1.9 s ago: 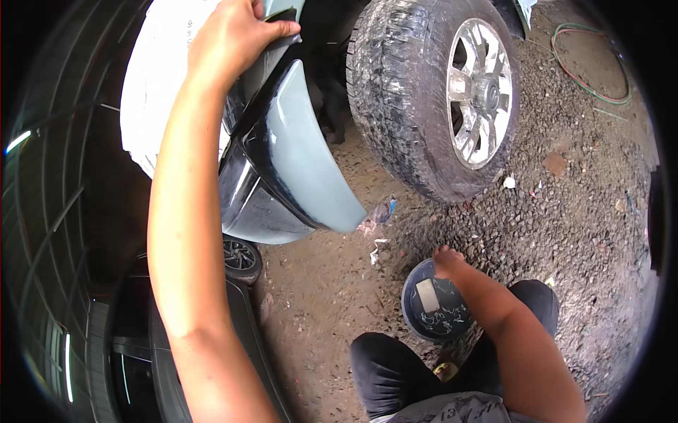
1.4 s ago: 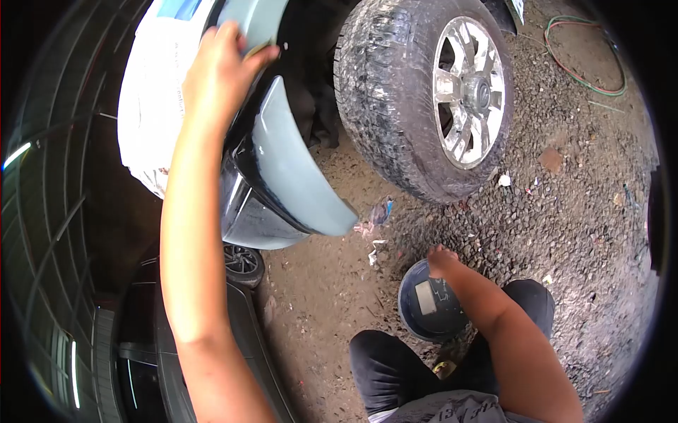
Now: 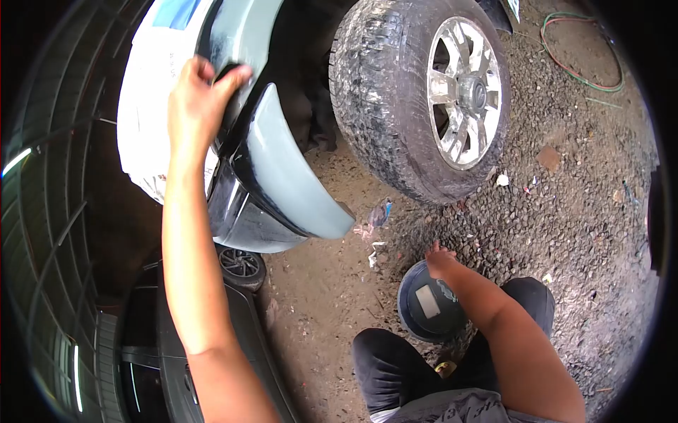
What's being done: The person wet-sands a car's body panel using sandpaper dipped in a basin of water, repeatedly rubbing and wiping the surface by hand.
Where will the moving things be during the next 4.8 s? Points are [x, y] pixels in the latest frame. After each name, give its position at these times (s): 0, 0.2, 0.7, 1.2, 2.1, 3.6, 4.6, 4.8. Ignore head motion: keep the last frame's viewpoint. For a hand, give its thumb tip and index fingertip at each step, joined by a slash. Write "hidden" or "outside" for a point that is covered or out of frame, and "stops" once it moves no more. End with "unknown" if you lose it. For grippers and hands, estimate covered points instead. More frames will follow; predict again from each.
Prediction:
dark sandpaper with yellow backing: [228, 72] [234, 67] [229, 96] [239, 56] [257, 53] [214, 123] [215, 110] [215, 107]
left hand: [246, 70]/[206, 85] [255, 64]/[211, 77] [250, 83]/[210, 101] [261, 53]/[217, 64] [272, 59]/[226, 63] [231, 116]/[208, 131] [214, 33]/[179, 43] [237, 103]/[205, 113]

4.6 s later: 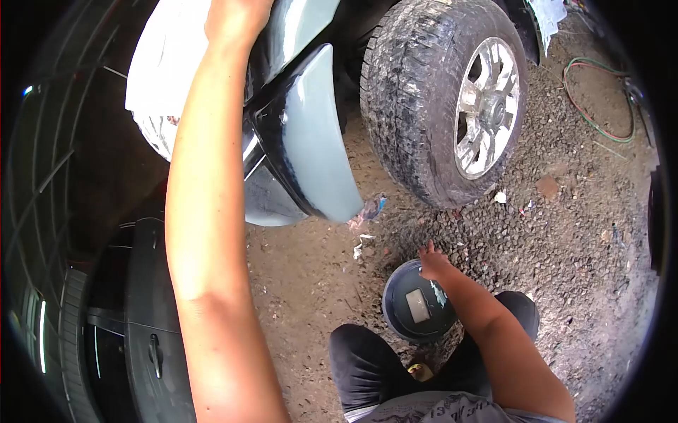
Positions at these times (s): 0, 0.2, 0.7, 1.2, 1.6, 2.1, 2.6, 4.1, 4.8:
dark sandpaper with yellow backing: [260, 53] [262, 50] [395, 234] [433, 301] [417, 244] [258, 46] outside outside [292, 53]
left hand: outside [289, 52]/[247, 55] [379, 269]/[380, 268] [387, 289]/[380, 287] [383, 293]/[384, 298] [382, 293]/[384, 299] [387, 293]/[387, 300] [386, 292]/[385, 298] [384, 292]/[384, 295]
right hand: [421, 275]/[422, 248] [422, 276]/[423, 248] [401, 295]/[387, 265] [433, 308]/[440, 299] [415, 263]/[421, 229] [273, 74]/[259, 25] outside outside [298, 92]/[287, 35]

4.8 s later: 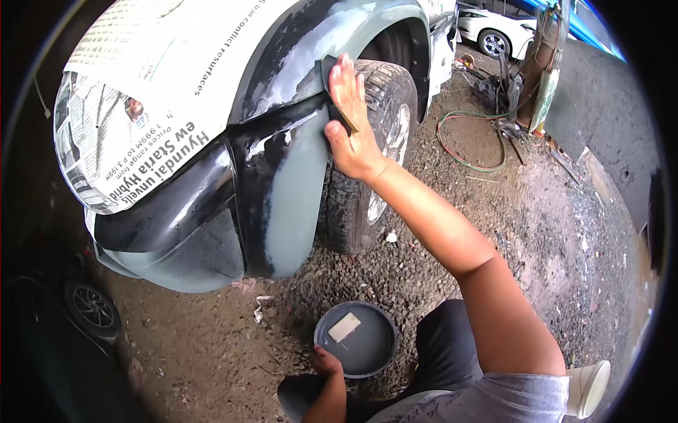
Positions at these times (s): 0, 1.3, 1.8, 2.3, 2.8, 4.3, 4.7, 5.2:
dark sandpaper with yellow backing: [333, 85] [303, 94] [389, 13] [377, 134] [351, 331] hidden hidden [290, 252]
left hand: [315, 344]/[313, 348] [316, 344]/[316, 350] [316, 345]/[315, 352] [315, 344]/[314, 348] [323, 316]/[318, 316] [326, 323]/[317, 316] stops
right hand: [322, 125]/[333, 66] [319, 133]/[303, 84] [378, 10]/outside [363, 157]/[381, 107] [350, 335]/[348, 319] [348, 367]/[352, 364] [352, 337]/[348, 327] [292, 289]/[271, 269]

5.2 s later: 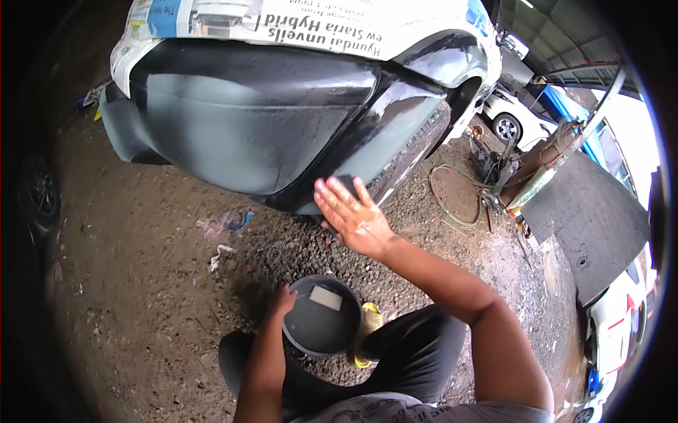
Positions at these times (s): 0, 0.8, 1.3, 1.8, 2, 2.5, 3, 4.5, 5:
dark sandpaper with yellow backing: [345, 187] hidden hidden [321, 297] [314, 268] [267, 250] [228, 106] [170, 97] [156, 70]
left hand: [297, 290]/[288, 282] [298, 286]/[290, 278] [311, 328]/[312, 326] [313, 286]/[305, 284] [304, 264]/[313, 266] [263, 247]/[252, 239] [263, 108]/[224, 61] [199, 85]/[191, 57] [177, 59]/[165, 52]
right hand: [327, 224]/[317, 196] [320, 234]/[310, 205] [328, 310]/[325, 307] [319, 293]/[314, 291] [312, 259]/[308, 259] [323, 258]/[330, 258] [308, 273]/[322, 268] stops

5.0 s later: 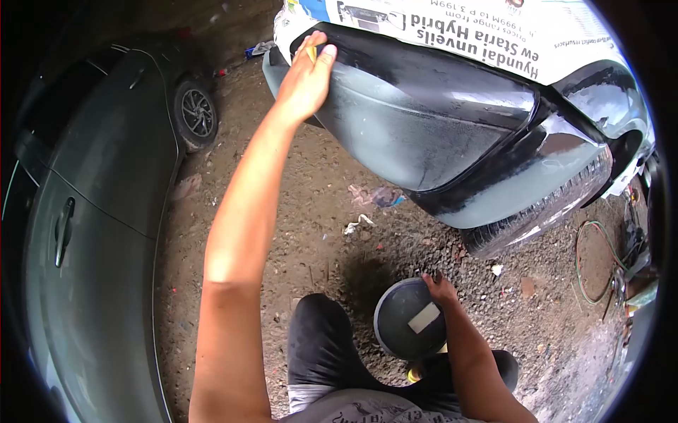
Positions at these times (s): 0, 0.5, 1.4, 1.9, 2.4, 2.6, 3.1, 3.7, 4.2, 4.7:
dark sandpaper with yellow backing: [312, 52] [310, 44] hidden hidden [353, 81] [365, 89] [396, 112] [378, 114] [373, 112] [369, 110]
left hand: [331, 46]/[321, 35] [319, 48]/[315, 28] [277, 36]/[309, 19] [399, 103]/[381, 52] [384, 90]/[369, 42] [396, 119]/[390, 67] [417, 143]/[417, 84] [404, 135]/[414, 83] [364, 113]/[367, 68] [391, 127]/[395, 78]

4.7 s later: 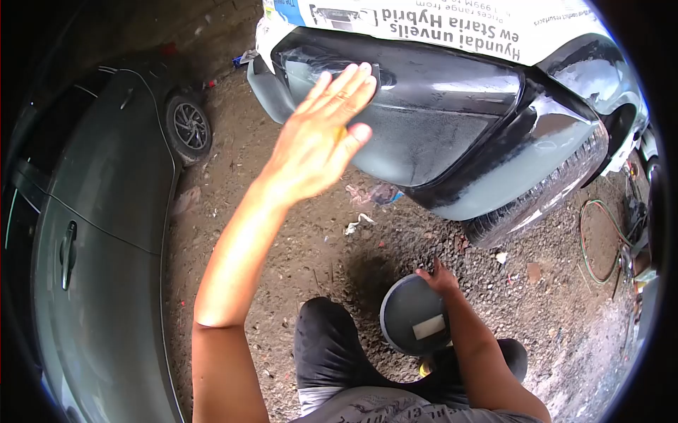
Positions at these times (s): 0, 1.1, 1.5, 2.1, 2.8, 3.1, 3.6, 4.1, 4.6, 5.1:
dark sandpaper with yellow backing: [347, 111] [344, 69] [342, 56] [345, 93] [282, 66] [286, 80] [303, 86] [282, 69] [303, 92] [288, 82]
left hand: [370, 126]/[372, 76] [412, 90]/[361, 46] [369, 55]/[335, 40] [374, 81]/[338, 53] [293, 61]/[287, 50] [303, 75]/[295, 56] [317, 79]/[294, 65] [294, 66]/[280, 61] [316, 90]/[294, 78] [297, 69]/[285, 72]

